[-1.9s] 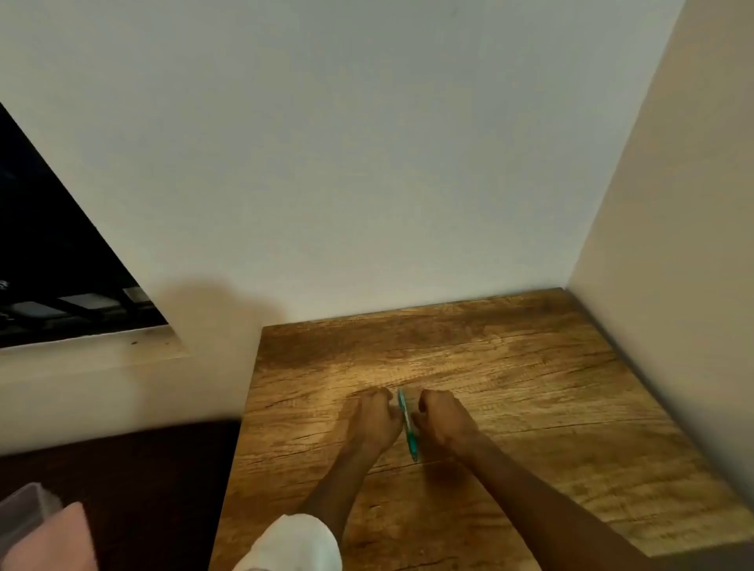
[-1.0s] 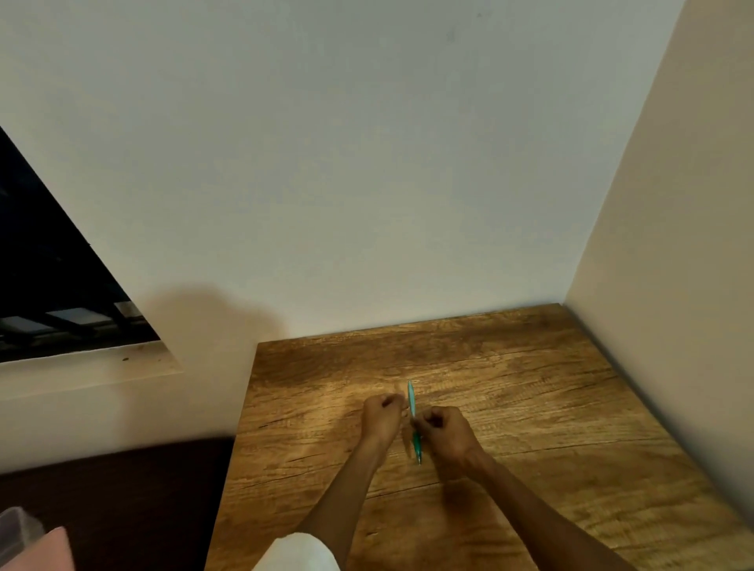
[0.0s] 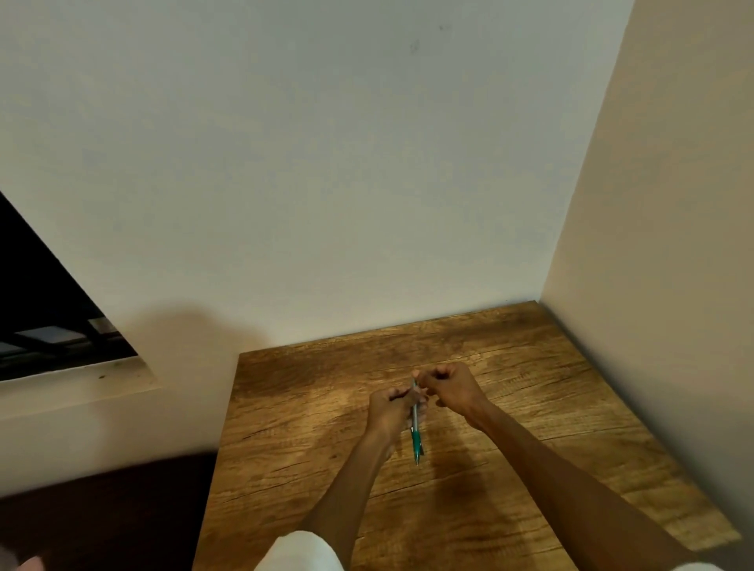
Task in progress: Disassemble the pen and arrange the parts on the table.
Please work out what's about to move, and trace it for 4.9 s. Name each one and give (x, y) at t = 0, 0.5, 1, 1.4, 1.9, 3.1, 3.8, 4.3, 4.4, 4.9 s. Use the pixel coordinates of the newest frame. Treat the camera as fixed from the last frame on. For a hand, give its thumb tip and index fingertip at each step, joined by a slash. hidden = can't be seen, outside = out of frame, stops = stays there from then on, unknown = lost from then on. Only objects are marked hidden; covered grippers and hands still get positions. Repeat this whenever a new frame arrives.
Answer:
green mechanical pencil: (416, 424) (413, 432) (414, 434) (403, 431) (393, 434) (392, 426) stops
small green pencil cap: (416, 381) (422, 386) (428, 390) (433, 394) hidden (456, 426) stops
tiny pencil eraser plug: hidden hidden hidden (398, 390) (386, 395) hidden hidden (396, 376) (402, 375) (468, 421)
left hand: (418, 392)/(422, 395) (419, 400)/(423, 398) (417, 405)/(423, 401) (403, 401)/(410, 402) (392, 403)/(396, 403) (394, 398)/(400, 397) (395, 397)/(401, 395) (392, 398)/(401, 395) (390, 396)/(398, 396) (389, 396)/(393, 394)
right hand: (415, 374)/(415, 382) (413, 383)/(411, 386) (421, 382)/(414, 388) (432, 391)/(434, 396) (454, 421)/(457, 421) (391, 378)/(391, 384) (393, 383)/(389, 386) (396, 372)/(395, 381) (403, 374)/(405, 381) (468, 422)/(475, 420)

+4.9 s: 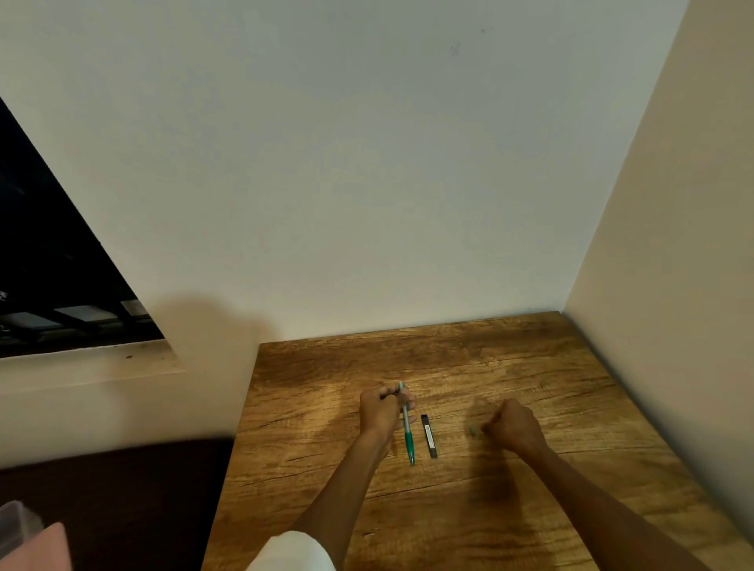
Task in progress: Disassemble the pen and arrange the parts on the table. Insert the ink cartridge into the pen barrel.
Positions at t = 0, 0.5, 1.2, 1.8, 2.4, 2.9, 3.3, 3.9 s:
green mechanical pencil: (406, 425) (406, 425) (404, 434) (401, 440) (410, 458) stops
pencil lead case: (429, 436) (429, 436) (429, 436) (429, 436) (429, 436) (418, 425) (421, 422) (427, 404)
small black case cap: (424, 418) (424, 418) (424, 418) (424, 418) (424, 418) (424, 418) (423, 416) (425, 391)
left hand: (406, 396)/(410, 394) (404, 397)/(409, 395) (402, 407)/(406, 411) (371, 416)/(379, 414) (368, 415)/(376, 415) (376, 414)/(385, 412) (389, 410)/(396, 409) (427, 399)/(439, 401)
right hand: (484, 428)/(491, 427) (481, 430)/(490, 430) (402, 436)/(399, 434) (405, 448)/(407, 443) (423, 430)/(424, 437) (418, 431)/(427, 434) (424, 429)/(430, 433) (422, 406)/(423, 417)

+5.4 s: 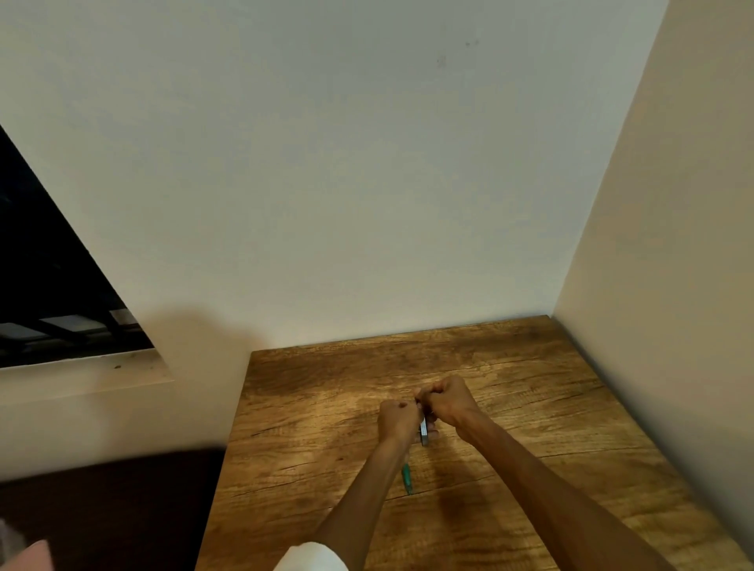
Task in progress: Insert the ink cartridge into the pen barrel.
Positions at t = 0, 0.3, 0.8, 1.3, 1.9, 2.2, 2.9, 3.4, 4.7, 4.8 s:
pencil lead case: (424, 429) (425, 431) (419, 431) (414, 430) (418, 428) (424, 432) (420, 450) (417, 450) stops
small black case cap: (421, 404) (424, 402) (444, 413) (452, 434) stops
left hand: (419, 407)/(427, 415) (423, 411)/(431, 418) (416, 409)/(428, 418) (412, 408)/(424, 415) (415, 406)/(428, 414) (423, 417)/(436, 419) (424, 441)/(432, 438) (423, 435)/(431, 438) stops
right hand: (417, 392)/(417, 406) (423, 391)/(421, 405) (444, 411)/(445, 414) (456, 427)/(451, 430) (450, 408)/(448, 415) (435, 386)/(415, 405) (432, 408)/(411, 427) (432, 408)/(411, 426) (425, 417)/(418, 425) (425, 420)/(418, 424)

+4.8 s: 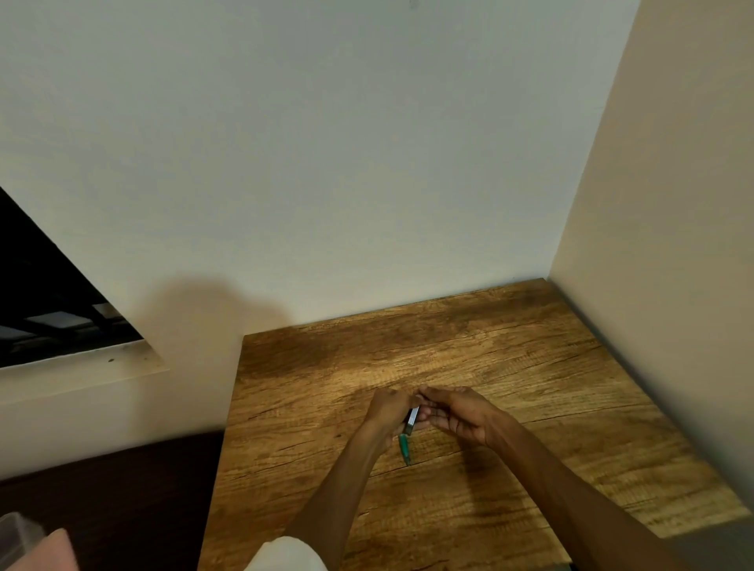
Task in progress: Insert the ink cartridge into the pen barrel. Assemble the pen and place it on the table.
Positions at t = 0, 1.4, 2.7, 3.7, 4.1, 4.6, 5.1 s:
green mechanical pencil: (404, 447) (404, 447) (404, 447) (404, 447) (404, 447) (400, 427) (397, 423)
pencil lead case: (412, 418) (414, 414) (440, 412) stops
thin pencil leads: hidden (438, 377) (477, 356) (473, 357) (462, 356) (433, 373) (432, 375)
left hand: (419, 402)/(426, 407) (420, 395)/(429, 398) (436, 399)/(435, 398) (438, 391)/(433, 398) (408, 390)/(412, 397) (408, 406)/(392, 409) (403, 407)/(395, 409)
right hand: (420, 393)/(413, 397) (426, 363)/(422, 367) (466, 339)/(460, 346) (462, 341)/(456, 347) (448, 340)/(445, 346) (421, 362)/(419, 367) (422, 363)/(418, 368)

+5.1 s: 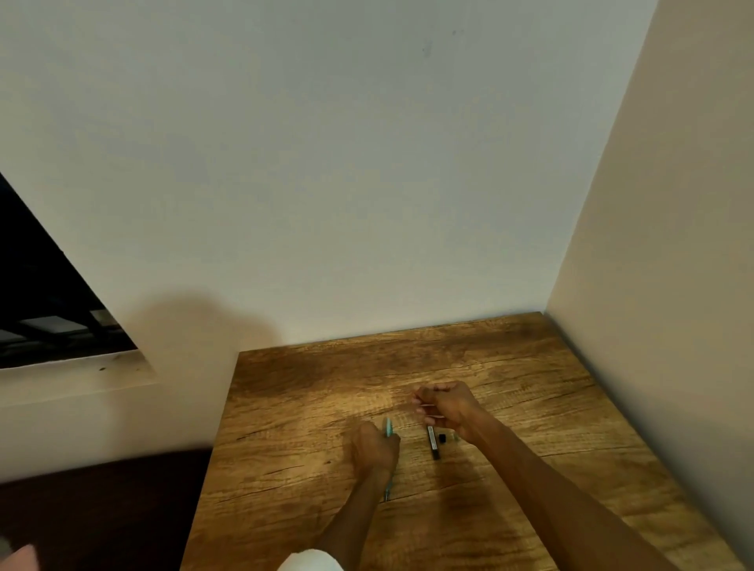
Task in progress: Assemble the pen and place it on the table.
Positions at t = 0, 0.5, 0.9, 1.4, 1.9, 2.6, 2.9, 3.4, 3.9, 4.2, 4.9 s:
green mechanical pencil: (389, 454) (381, 432) (378, 434) (368, 438) stops
thin pencil leads: (426, 405) (422, 404) (414, 399) (412, 405) (410, 381) (403, 382) (404, 382) (402, 384) (399, 386) hidden hidden
left hand: (396, 436)/(386, 438) (396, 402)/(404, 409) (404, 404)/(410, 410) (397, 402)/(401, 409) (404, 410)/(409, 417) (407, 406)/(416, 416) (406, 406)/(416, 416) (408, 408)/(417, 416) (406, 406)/(416, 416) (405, 404)/(414, 413) (403, 405)/(411, 410)
right hand: (417, 392)/(413, 396) (408, 388)/(407, 396) (399, 384)/(399, 392) (395, 394)/(394, 399) (401, 368)/(398, 371) (398, 364)/(395, 369) (400, 364)/(397, 368) (400, 365)/(397, 369) (397, 369)/(393, 373) (390, 377)/(389, 384) (388, 382)/(386, 387)

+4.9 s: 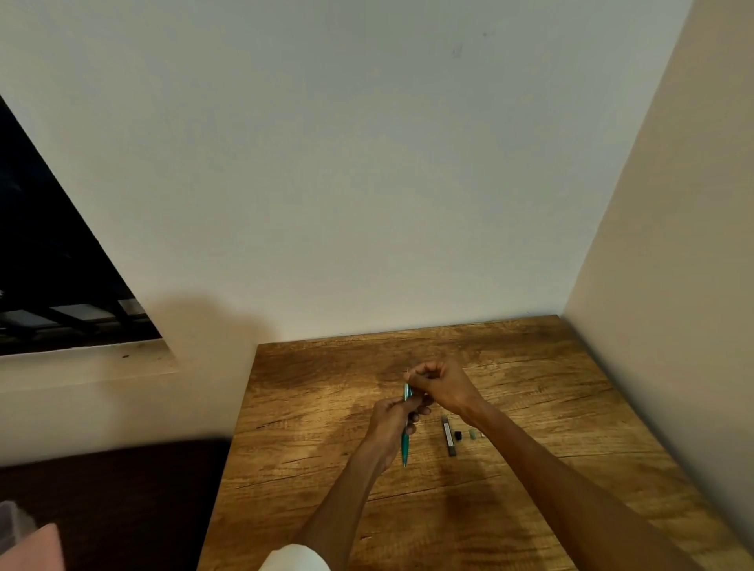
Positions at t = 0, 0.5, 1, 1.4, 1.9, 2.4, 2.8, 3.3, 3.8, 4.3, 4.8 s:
tiny pencil eraser plug: (482, 434) (482, 434) (482, 434) (482, 434) (484, 433) (461, 398) (415, 370) (409, 376) stops
left hand: (421, 400)/(430, 405) (423, 400)/(432, 403) (416, 389)/(427, 402) (412, 389)/(425, 406) (408, 390)/(421, 405) (411, 389)/(424, 405) (418, 394)/(430, 404) (420, 392)/(433, 406) (422, 393)/(434, 406) (419, 393)/(435, 409) (401, 387)/(429, 402)
right hand: (408, 376)/(405, 382) (409, 372)/(409, 382) (474, 404)/(474, 408) (491, 432)/(482, 428) (490, 429)/(483, 427) (464, 402)/(464, 404) (423, 373)/(415, 374) (420, 373)/(411, 378) (426, 378)/(412, 382) (422, 380)/(410, 387) (415, 375)/(411, 377)

